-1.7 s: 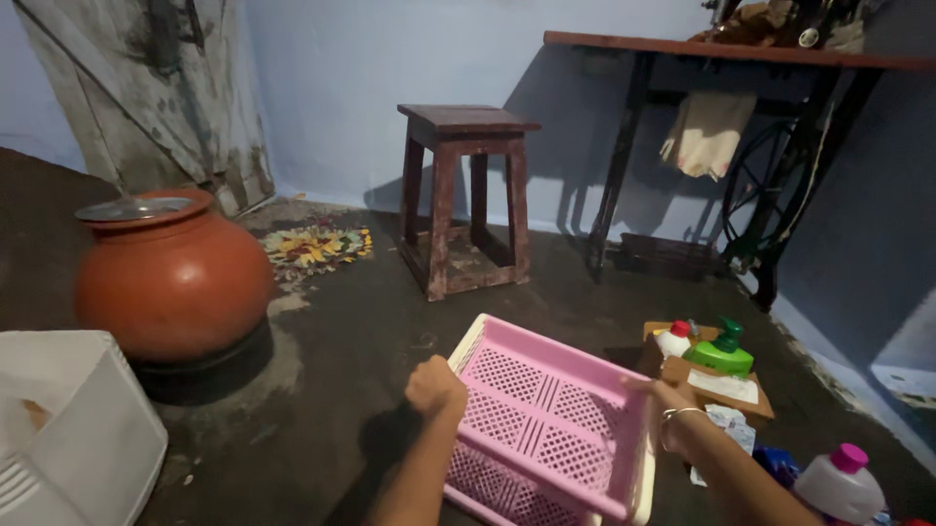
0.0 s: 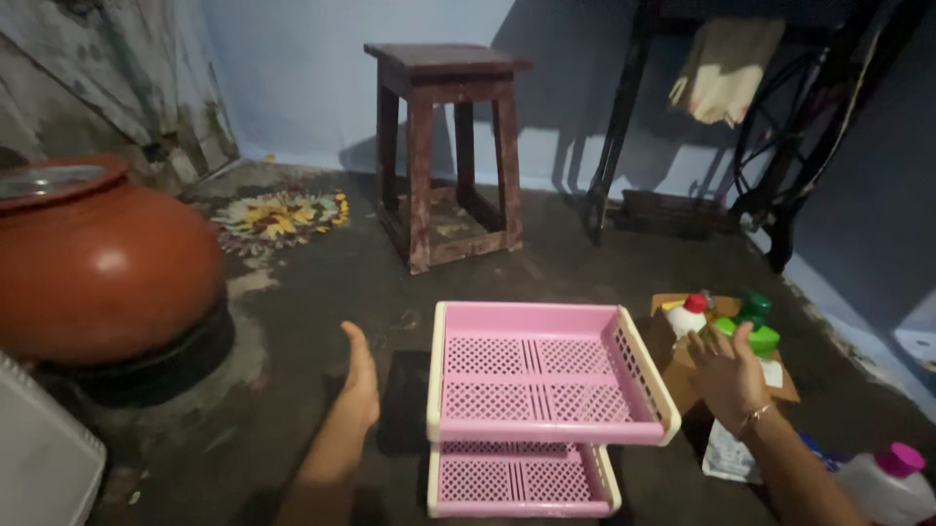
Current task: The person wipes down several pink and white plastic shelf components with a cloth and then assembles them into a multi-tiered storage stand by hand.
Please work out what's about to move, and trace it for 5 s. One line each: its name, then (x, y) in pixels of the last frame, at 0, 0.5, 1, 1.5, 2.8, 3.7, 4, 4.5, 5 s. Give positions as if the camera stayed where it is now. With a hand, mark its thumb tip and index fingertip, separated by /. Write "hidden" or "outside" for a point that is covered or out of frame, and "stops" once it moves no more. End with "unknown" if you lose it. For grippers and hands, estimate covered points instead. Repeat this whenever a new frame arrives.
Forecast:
pink and white plastic tiered rack: (532, 409) (531, 401) (523, 388) (514, 305) (523, 435) (529, 442) (517, 436) (525, 429) (524, 433)
left hand: (347, 328)/(372, 350) (423, 325)/(471, 339) (369, 310)/(386, 343) (302, 313)/(326, 331) (594, 389)/(570, 332) (593, 368)/(570, 328) (655, 274)/(626, 254) (653, 318)/(625, 306) (642, 340)/(632, 352)
right hand: (748, 324)/(706, 323) (617, 349)/(619, 331) (639, 386)/(636, 384) (640, 315)/(635, 304) (723, 240)/(740, 212) (624, 349)/(653, 315) (646, 357)/(658, 345) (690, 324)/(692, 340) (666, 340)/(650, 373)

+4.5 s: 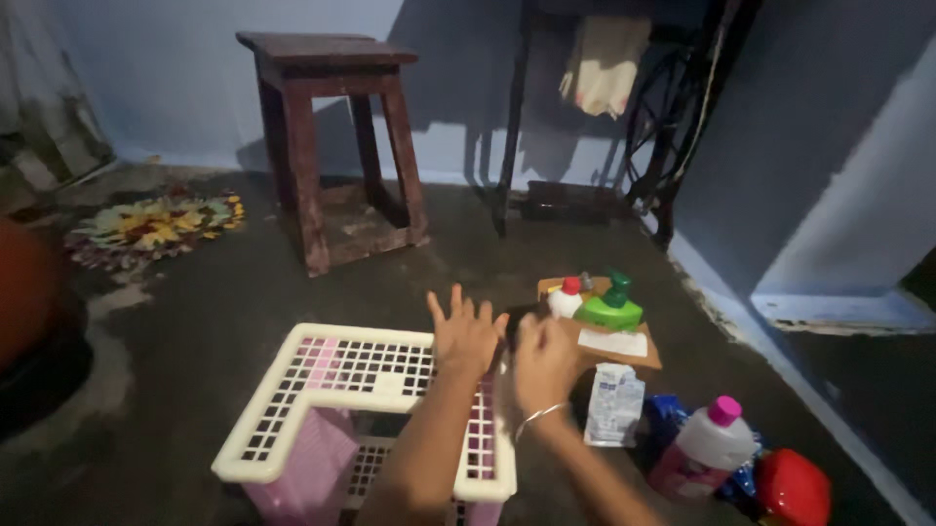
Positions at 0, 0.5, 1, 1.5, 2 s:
pink and white plastic tiered rack: (383, 435) (382, 438) (379, 447) (392, 445) (366, 467)
left hand: (506, 312)/(486, 303) (502, 334)/(498, 347) (487, 322)/(487, 324) (300, 340)/(263, 337) (308, 392)/(304, 395)
right hand: (527, 317)/(533, 332) (494, 335)/(479, 369) (475, 364)/(467, 401) (377, 358)/(412, 287) (377, 457)/(419, 370)

